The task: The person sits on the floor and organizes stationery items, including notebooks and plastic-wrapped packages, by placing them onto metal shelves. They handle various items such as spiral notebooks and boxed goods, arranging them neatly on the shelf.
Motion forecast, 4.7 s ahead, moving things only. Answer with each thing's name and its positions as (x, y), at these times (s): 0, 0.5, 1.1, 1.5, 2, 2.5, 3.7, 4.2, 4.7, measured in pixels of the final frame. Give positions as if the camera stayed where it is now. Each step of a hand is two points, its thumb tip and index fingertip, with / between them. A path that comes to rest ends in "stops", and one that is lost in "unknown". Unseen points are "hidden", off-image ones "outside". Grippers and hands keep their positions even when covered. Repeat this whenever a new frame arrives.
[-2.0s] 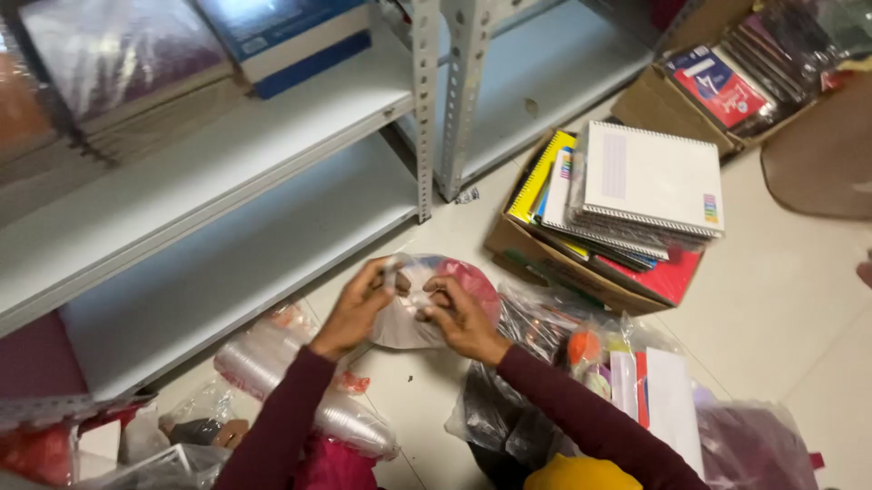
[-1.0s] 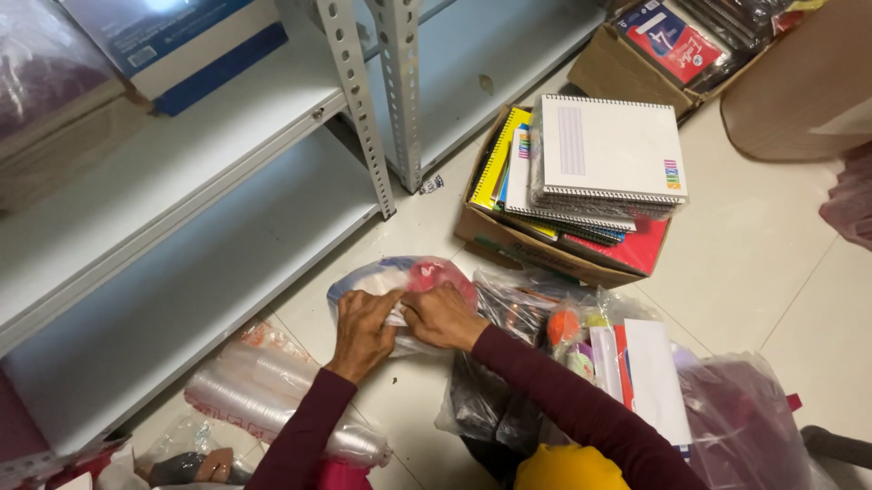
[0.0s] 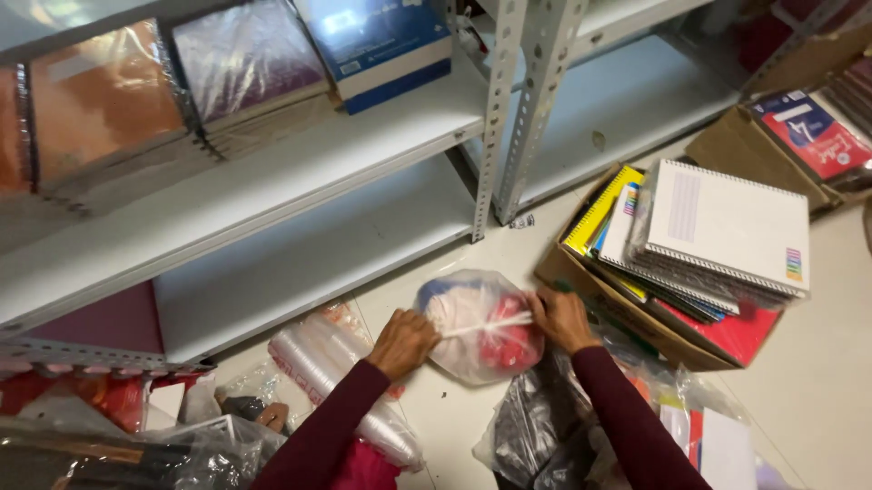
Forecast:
clear bag of red, white and blue fabric items: (480, 327) (469, 320) (465, 297) (485, 310) (501, 309) (499, 314) (460, 336) stops
plastic-wrapped pack of white spiral notebooks: (725, 229) (725, 229) (725, 229) (725, 229) (725, 229) (725, 229) (725, 229) (725, 229) (613, 247)
left hand: (439, 336)/(432, 337) (478, 298)/(476, 308) (491, 315)/(492, 294) (478, 305)/(481, 298) (484, 310)/(491, 296) (480, 313)/(473, 314) (460, 338)/(461, 308) (442, 339)/(447, 305) (463, 319)/(452, 251)
right hand: (527, 295)/(535, 301) (506, 299)/(499, 304) (481, 300)/(481, 295) (488, 316)/(484, 301) (493, 312)/(496, 314) (492, 316)/(493, 316) (775, 244)/(824, 256) unknown

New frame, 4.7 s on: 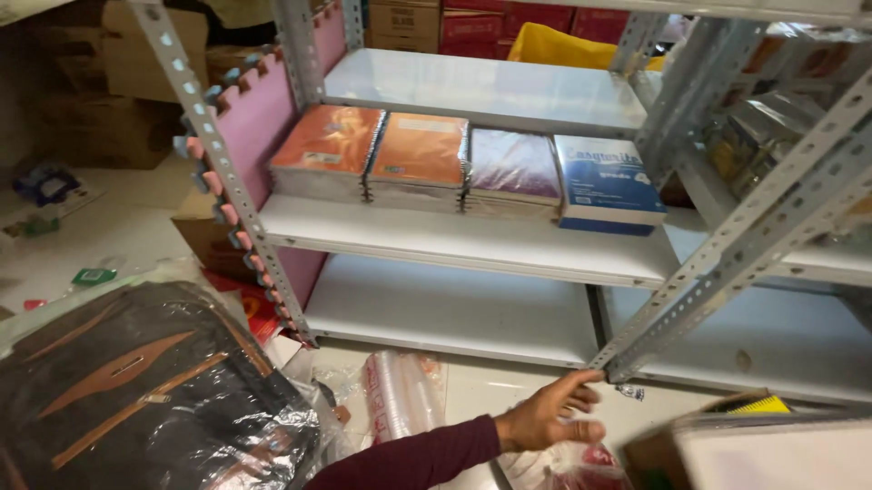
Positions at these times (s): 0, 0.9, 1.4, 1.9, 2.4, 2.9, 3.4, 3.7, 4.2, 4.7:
plastic-wrapped pack of white spiral notebooks: (732, 441) (531, 362) (559, 357) (518, 304) (394, 164) (353, 146) (345, 139) (342, 135) (339, 130) (339, 124)
left hand: (597, 436)/(599, 376) (490, 364)/(496, 315) (496, 398)/(493, 303) (447, 322)/(443, 267) (302, 164)/(305, 137) (283, 125)/(268, 117) (287, 134)/(266, 121) (282, 128)/(260, 115) (278, 129)/(255, 116) (305, 164)/(252, 143)

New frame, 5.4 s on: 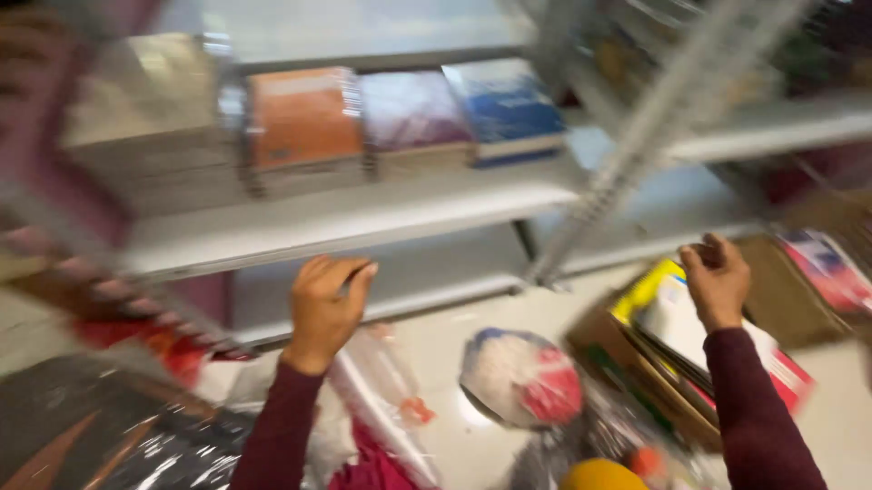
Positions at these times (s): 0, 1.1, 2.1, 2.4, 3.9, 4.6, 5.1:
small stack of loose spiral notebooks, white on top: (681, 321) (731, 332) (706, 325) (720, 328) (450, 303) (415, 285) (412, 284)
left hand: (369, 269)/(367, 263) (520, 388)/(520, 365) (509, 438)/(505, 415) (510, 441)/(506, 415) (421, 319)/(420, 308) (396, 297)/(382, 294) (385, 296)/(350, 293)
right hand: (682, 253)/(701, 238) (749, 350)/(750, 363) (725, 336)/(719, 336) (726, 332)/(721, 321) (622, 313)/(635, 299) (667, 287)/(704, 287) (705, 290)/(735, 290)

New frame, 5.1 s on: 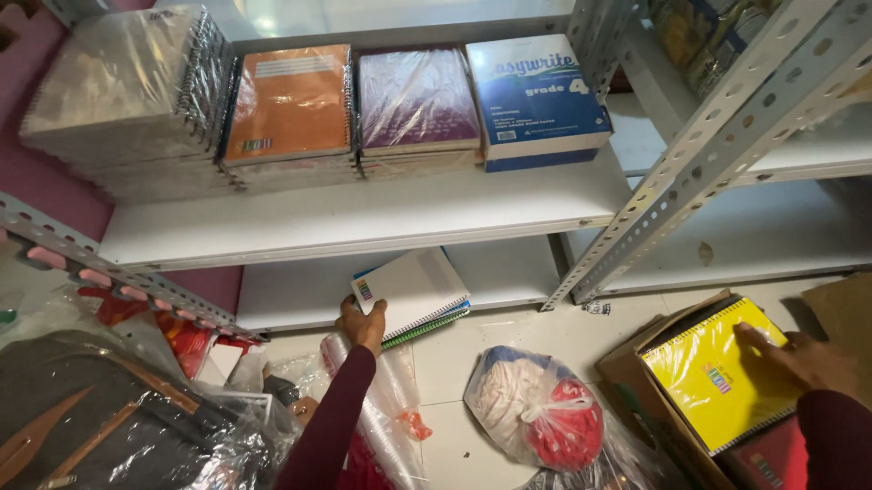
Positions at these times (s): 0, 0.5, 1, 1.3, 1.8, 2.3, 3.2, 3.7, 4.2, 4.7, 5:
small stack of loose spiral notebooks, white on top: (410, 295) (407, 301) (444, 310) (472, 345) (557, 395) (546, 438) (497, 387) (455, 396) outside outside outside
left hand: (383, 304)/(348, 296) (378, 311)/(373, 315) (418, 337)/(419, 324) (441, 414)/(439, 375) outside/(479, 414) (516, 467)/(513, 390) (471, 412)/(469, 360) (407, 387)/(431, 356) (354, 449)/(392, 413) (351, 471)/(377, 423) outside/(400, 450)
right hand: (780, 342)/(824, 345) (752, 329)/(801, 316) (480, 337)/(467, 341) (504, 358)/(484, 330) (549, 369)/(505, 354) (556, 366)/(505, 350) (525, 377)/(546, 348) (497, 416)/(524, 335) outside/(445, 407) outside/(442, 395) (565, 459)/(537, 422)

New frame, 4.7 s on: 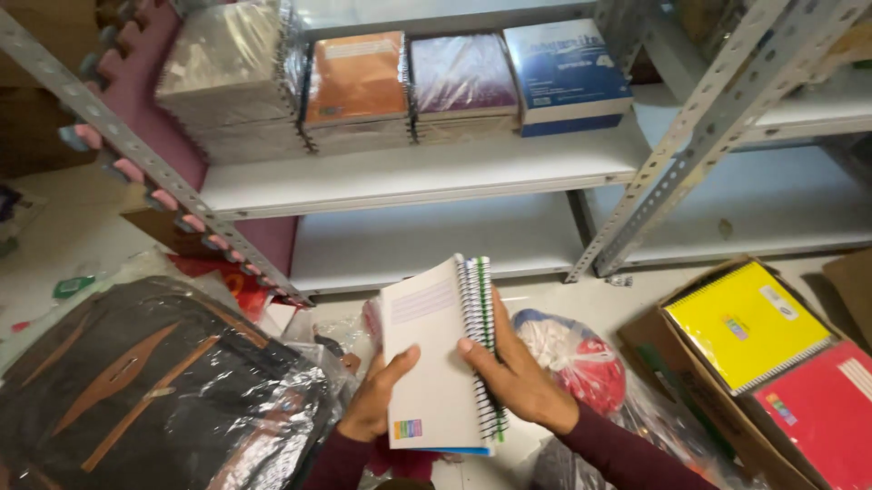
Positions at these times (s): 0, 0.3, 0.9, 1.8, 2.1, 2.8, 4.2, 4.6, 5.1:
small stack of loose spiral notebooks, white on top: (439, 357) (440, 365) (472, 363) (442, 367) (447, 368) (458, 371) (418, 268) (410, 247) (417, 238)
Victory Grade 3 writing pads in a clear plastic bag: hidden outside outside outside outside outside (649, 404) (634, 407) (620, 396)
left hand: (410, 347)/(427, 322) (414, 374)/(446, 343) (439, 371)/(471, 342) (405, 378)/(424, 358) unknown
right hand: (462, 345)/(485, 278) (587, 335)/(562, 319) (694, 444)/(693, 424) outside outside outside (634, 342)/(600, 320) (628, 354)/(589, 341) (622, 349)/(589, 333)

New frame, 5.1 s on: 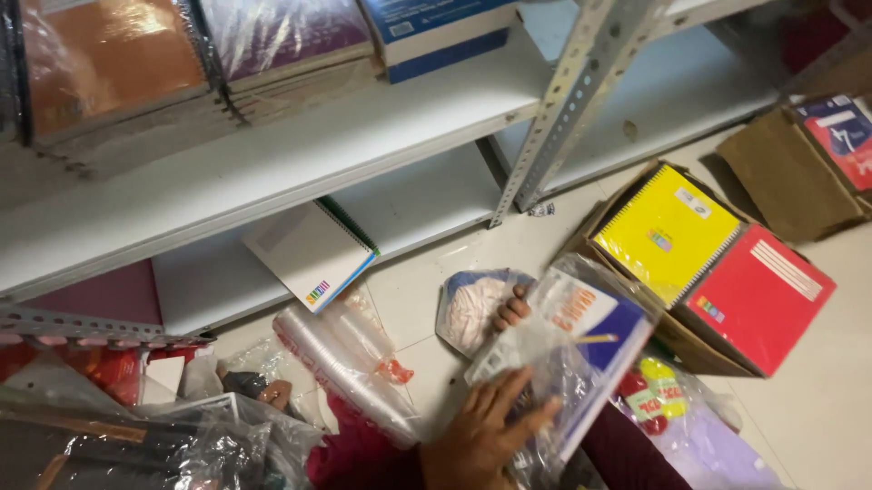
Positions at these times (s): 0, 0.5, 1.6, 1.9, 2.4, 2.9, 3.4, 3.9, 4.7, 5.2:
Victory Grade 3 writing pads in a clear plastic bag: (565, 361) (558, 360) (505, 420) (490, 426) (453, 408) (502, 399) (547, 366) (572, 373) (528, 355) (541, 378)
left hand: (509, 437)/(517, 384) (401, 326)/(414, 325) (409, 361)/(405, 355) (367, 338)/(363, 337) (379, 372)/(375, 368) (285, 351)/(276, 312) (507, 445)/(494, 362) (453, 388)/(442, 340) outside/(483, 475) (462, 472)/(470, 417)
right hand: (559, 313)/(525, 306) (570, 324)/(524, 317) (546, 336)/(483, 338) (541, 340)/(473, 347) (494, 373)/(463, 362) (542, 346)/(495, 335) (562, 338)/(515, 321) (607, 392)/(553, 361) (602, 337)/(555, 304) (608, 348)/(564, 308)

